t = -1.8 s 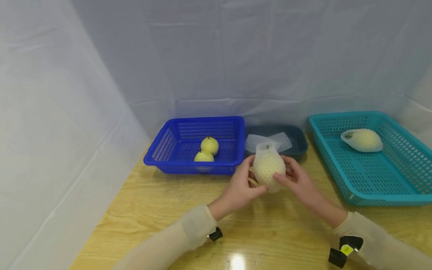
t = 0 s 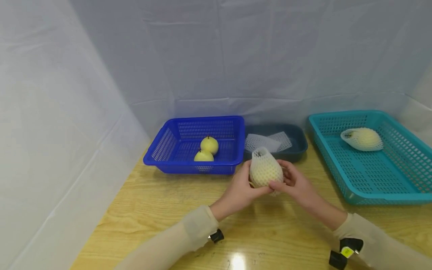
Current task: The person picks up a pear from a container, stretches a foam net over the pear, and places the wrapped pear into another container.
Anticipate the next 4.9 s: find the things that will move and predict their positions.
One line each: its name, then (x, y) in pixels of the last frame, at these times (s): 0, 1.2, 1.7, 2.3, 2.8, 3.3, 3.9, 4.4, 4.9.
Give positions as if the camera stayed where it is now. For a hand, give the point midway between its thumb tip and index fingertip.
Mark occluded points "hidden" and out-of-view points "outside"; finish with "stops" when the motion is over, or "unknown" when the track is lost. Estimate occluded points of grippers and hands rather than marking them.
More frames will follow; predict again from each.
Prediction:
yellow pear wrapped in white foam net: (266, 170) (267, 174) (265, 175) (267, 178) (269, 179) (277, 177) (309, 152) (333, 134) (340, 120)
left hand: (259, 171) (258, 171) (257, 174) (259, 178) (261, 179) (269, 177) (287, 183) (324, 181) (339, 177)
right hand: (265, 169) (267, 168) (265, 173) (261, 175) (261, 177) (268, 175) (300, 147) (324, 128) (330, 117)

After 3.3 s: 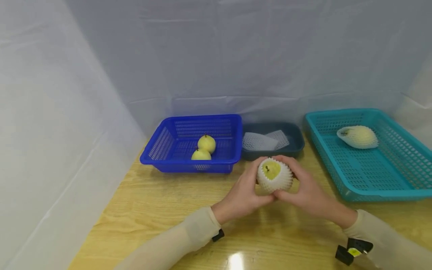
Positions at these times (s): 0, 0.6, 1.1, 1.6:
yellow pear wrapped in white foam net: (275, 175) (306, 150) (330, 132) (337, 118)
left hand: (267, 175) (285, 181) (321, 179) (336, 175)
right hand: (266, 173) (297, 145) (321, 126) (326, 115)

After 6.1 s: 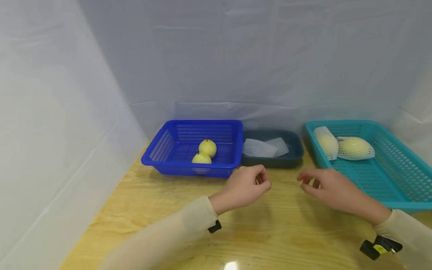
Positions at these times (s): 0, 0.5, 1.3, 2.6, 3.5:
left hand: (261, 182) (211, 164) (154, 148) (148, 162) (148, 161)
right hand: (289, 181) (284, 184) (276, 186) (231, 160) (205, 137)

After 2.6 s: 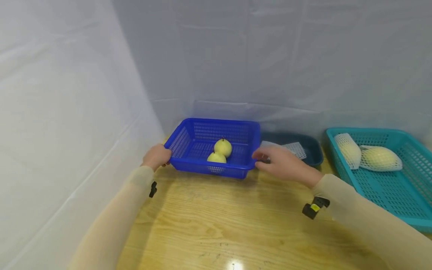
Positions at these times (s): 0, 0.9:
right hand: (246, 161) (221, 137)

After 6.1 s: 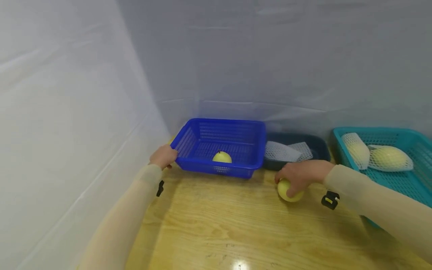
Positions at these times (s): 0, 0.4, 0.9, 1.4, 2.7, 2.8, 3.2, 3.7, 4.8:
white foam net sleeve: (282, 152) (282, 152) (282, 152) (282, 152) (282, 152) (282, 152) (283, 153) (281, 152) (289, 140)
left hand: (169, 155) (170, 154) (170, 155) (169, 155) (171, 143) (175, 143) (191, 145) (202, 151) (219, 162)
right hand: (275, 187) (269, 180) (270, 180) (270, 178) (276, 150) (276, 148) (279, 148) (281, 150) (290, 137)

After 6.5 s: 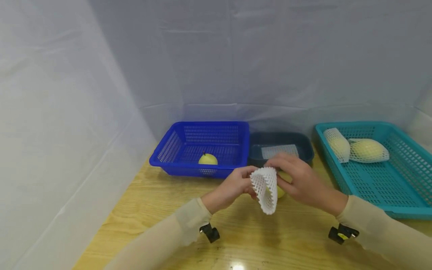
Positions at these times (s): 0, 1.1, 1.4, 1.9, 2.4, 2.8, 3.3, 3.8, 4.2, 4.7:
white foam net sleeve: (265, 189) (259, 201) (262, 194) (270, 189) (277, 176) (278, 176) (277, 181) (276, 185) (273, 188) (273, 188)
right hand: (260, 171) (259, 171) (263, 170) (267, 167) (273, 158) (274, 161) (272, 169) (274, 174) stops

